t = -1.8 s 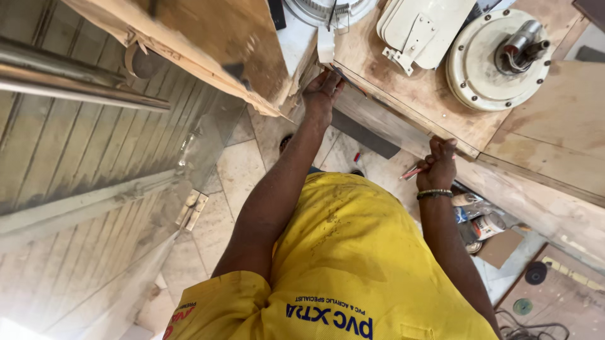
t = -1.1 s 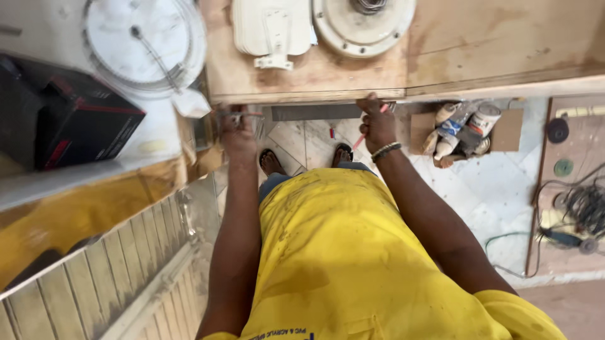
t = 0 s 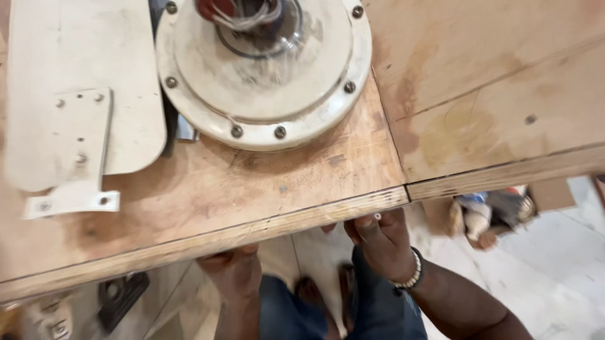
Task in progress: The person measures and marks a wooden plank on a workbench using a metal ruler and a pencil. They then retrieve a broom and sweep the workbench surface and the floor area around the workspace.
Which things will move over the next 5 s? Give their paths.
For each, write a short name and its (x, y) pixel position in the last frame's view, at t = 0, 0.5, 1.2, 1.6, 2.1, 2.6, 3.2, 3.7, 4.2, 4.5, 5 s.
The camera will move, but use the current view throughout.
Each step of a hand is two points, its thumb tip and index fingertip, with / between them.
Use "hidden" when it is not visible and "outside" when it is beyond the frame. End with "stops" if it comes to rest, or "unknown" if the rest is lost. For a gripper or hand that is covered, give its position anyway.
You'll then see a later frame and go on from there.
gold acrylic strip with white back: hidden (232, 234) (229, 236) (239, 248) (260, 245) (302, 241) (301, 244) (267, 252) (229, 253) (237, 255) (234, 255)
red pencil: (376, 217) (366, 223) (376, 215) (376, 221) (384, 208) (388, 228) (382, 233) (402, 239) (430, 225) (431, 235) (431, 229)
left hand: (252, 236)/(221, 218) (254, 240)/(254, 220) (230, 239)/(235, 230) (326, 241)/(320, 253) (317, 225)/(324, 228) (327, 223)/(325, 225) (327, 226)/(325, 226) (318, 222)/(317, 225) (309, 233)/(319, 239) (315, 233)/(321, 238) (314, 231)/(322, 240)
right hand: (363, 213)/(339, 207) (363, 202)/(332, 203) (357, 205)/(343, 183) (360, 210)/(348, 188) (375, 197)/(365, 176) (380, 232)/(393, 183) (372, 239)/(401, 173) (374, 226)/(406, 210) (386, 198)/(411, 200) (389, 202)/(413, 214) (389, 210)/(419, 204)

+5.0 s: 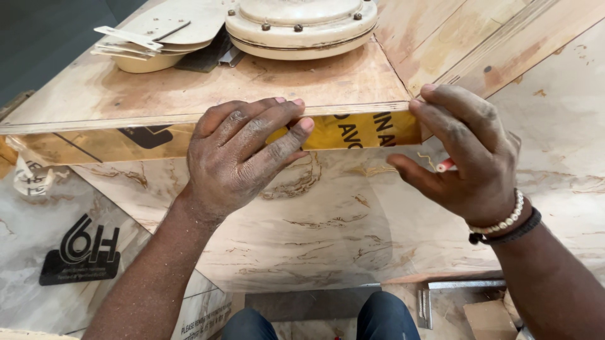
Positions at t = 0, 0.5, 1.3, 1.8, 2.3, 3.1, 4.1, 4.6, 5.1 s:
gold acrylic strip with white back: (217, 137) (214, 138) (204, 137) (207, 117) (226, 123) (217, 132) (229, 139) (183, 122) (230, 176)
red pencil: (444, 166) (407, 235) hidden hidden hidden (379, 102) (395, 151) (367, 85) (457, 238)
left hand: (307, 155)/(311, 123) (308, 154)/(313, 123) (151, 165)/(105, 153) (83, 154)/(97, 157) (76, 156)/(86, 159) (61, 158)/(53, 165) (182, 145)/(59, 158) (195, 140)/(49, 137) (202, 178)/(80, 158)
right hand: (395, 156)/(422, 113) (362, 207)/(371, 169) unknown

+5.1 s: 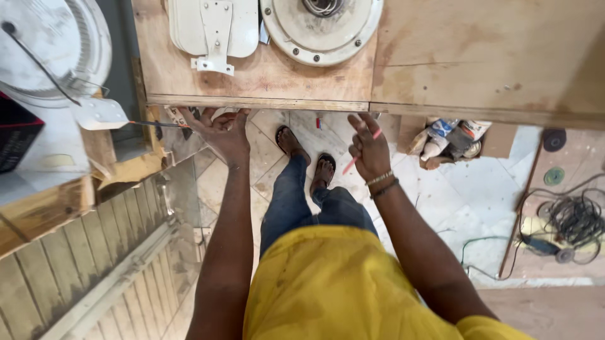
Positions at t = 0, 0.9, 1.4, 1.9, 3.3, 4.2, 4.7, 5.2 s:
gold acrylic strip with white back: (260, 109) (261, 110) (262, 108) (256, 110) (257, 115) (239, 110) (255, 110) (250, 108)
red pencil: (362, 153) (359, 144) (361, 146) (320, 111) (304, 47) (180, 77) (166, 76) (168, 66)
round cream ceiling fan motor: (321, 14) (321, 14) (321, 14) outside outside stops
left hand: (245, 111)/(178, 106) (249, 112)/(175, 107) (248, 109)/(174, 106) (249, 113)/(177, 111) (245, 113)/(174, 111) (252, 112)/(175, 113) (251, 110)/(209, 103) (255, 113)/(192, 111)
right hand: (360, 124)/(359, 113) (362, 117)/(365, 116) (363, 116)/(363, 113) (318, 44)/(307, 59) (274, 23)/(270, 33) (180, 78)/(177, 76) (165, 80)/(166, 78) (173, 80)/(165, 75)

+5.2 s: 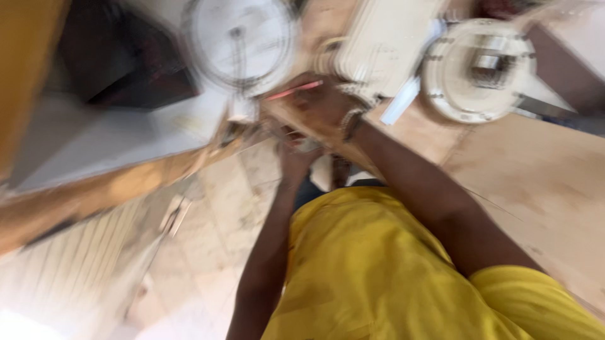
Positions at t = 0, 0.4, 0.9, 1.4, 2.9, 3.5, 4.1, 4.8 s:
red pencil: (295, 90) (278, 88) (282, 86) (301, 95) (312, 133) (347, 117) (317, 105) (344, 117)
left hand: (325, 150)/(278, 122) (327, 149)/(275, 117) (328, 151)/(263, 117) (328, 151)/(263, 116) (318, 144)/(264, 117) (331, 156)/(294, 133) (343, 162)/(301, 133) (343, 164)/(295, 135)
right hand: (292, 101)/(288, 94) (276, 82)/(275, 91) (279, 80)/(283, 95) (298, 87)/(300, 100) (314, 146)/(317, 132) (335, 108)/(333, 119) (319, 102)/(313, 108) (341, 113)/(337, 121)

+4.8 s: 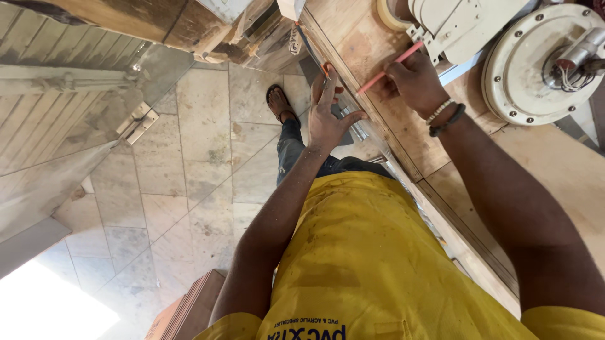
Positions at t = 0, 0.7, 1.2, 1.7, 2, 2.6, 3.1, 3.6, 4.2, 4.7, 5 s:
red pencil: (389, 68) (400, 71) (402, 85) (409, 94) (418, 98) (417, 109) (424, 120) (428, 123) (430, 124) (432, 129) (414, 136)
left hand: (368, 120)/(330, 67) (373, 127)/(349, 86) (380, 134)/(354, 93) (379, 133)/(362, 107) (379, 134)/(366, 115) (393, 151)/(371, 117) (392, 152)/(377, 124) (395, 154)/(375, 124) (404, 167)/(374, 126) (403, 166)/(380, 132) (391, 155)/(379, 132)
right hand: (389, 62)/(379, 69) (401, 65)/(390, 73) (401, 80)/(391, 88) (408, 89)/(399, 96) (420, 92)/(408, 101) (417, 101)/(408, 109) (421, 114)/(414, 122) (430, 117)/(424, 127) (431, 118)/(423, 128) (430, 125)/(423, 135) (411, 132)/(412, 145)

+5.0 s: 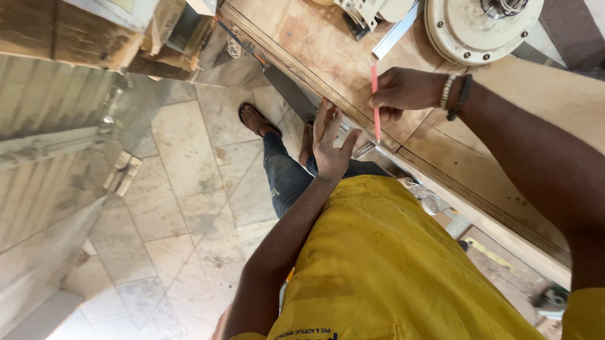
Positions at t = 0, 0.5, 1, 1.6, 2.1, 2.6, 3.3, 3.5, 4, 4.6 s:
gold acrylic strip with white back: (304, 87) (310, 88) (315, 89) (312, 102) (310, 108) (314, 116) (327, 125) (325, 125) (309, 98) (309, 112)
red pencil: (375, 104) (343, 126) (371, 180) (370, 166) (365, 177) (368, 184) (381, 186) (378, 187) (368, 172) (371, 169)
left hand: (359, 130)/(340, 109) (332, 112)/(317, 103) (329, 100)/(306, 72) (307, 93)/(304, 87) (283, 99)/(288, 97) (255, 75)/(260, 76) (247, 71)/(254, 71) (246, 71)/(252, 71) (246, 61)/(251, 53) (242, 55)/(252, 47)
right hand: (371, 101)/(377, 114) (342, 127)/(337, 137) (377, 170)/(372, 167) (377, 158)/(377, 160) (366, 170)/(371, 171) (371, 182)/(374, 179) (387, 180)/(389, 179) (385, 182)/(388, 178) (375, 166)/(382, 156) (380, 162)/(381, 155)

